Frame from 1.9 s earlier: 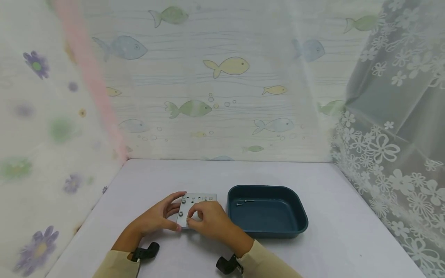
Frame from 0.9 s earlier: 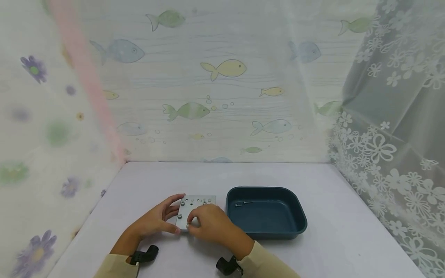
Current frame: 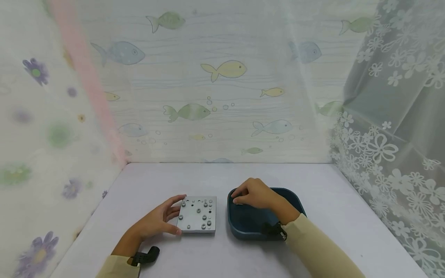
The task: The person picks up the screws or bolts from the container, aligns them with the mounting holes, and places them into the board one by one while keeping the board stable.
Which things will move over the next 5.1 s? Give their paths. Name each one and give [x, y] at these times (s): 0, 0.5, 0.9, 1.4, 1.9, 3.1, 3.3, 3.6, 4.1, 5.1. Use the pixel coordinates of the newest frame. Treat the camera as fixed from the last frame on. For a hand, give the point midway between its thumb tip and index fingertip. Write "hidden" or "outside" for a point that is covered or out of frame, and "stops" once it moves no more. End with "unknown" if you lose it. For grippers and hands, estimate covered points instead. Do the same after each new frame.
short silver bolt: [239, 205] [239, 206] [237, 205] hidden hidden hidden hidden hidden [214, 193] [191, 204]
right hand: [230, 199] [234, 202] [235, 206] [235, 207] [236, 207] [231, 196] [229, 194] [224, 191] [212, 189] [189, 200]

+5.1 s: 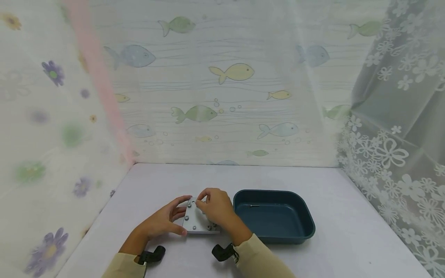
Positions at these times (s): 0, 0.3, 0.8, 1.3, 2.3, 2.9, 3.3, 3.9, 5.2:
right hand: [195, 201] [195, 201] [197, 203] [197, 204] [222, 196] [248, 201] [250, 204] [250, 208] [242, 205]

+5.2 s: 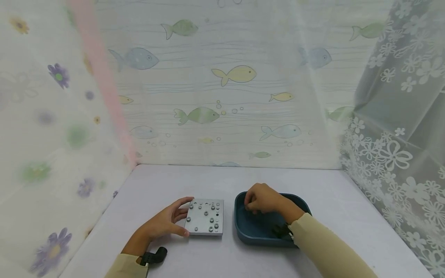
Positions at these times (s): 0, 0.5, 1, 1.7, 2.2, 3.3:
long silver bolt: hidden hidden [232, 202] [218, 213] stops
right hand: [244, 207] [238, 201] [230, 198] [217, 207] [215, 207] [216, 213]

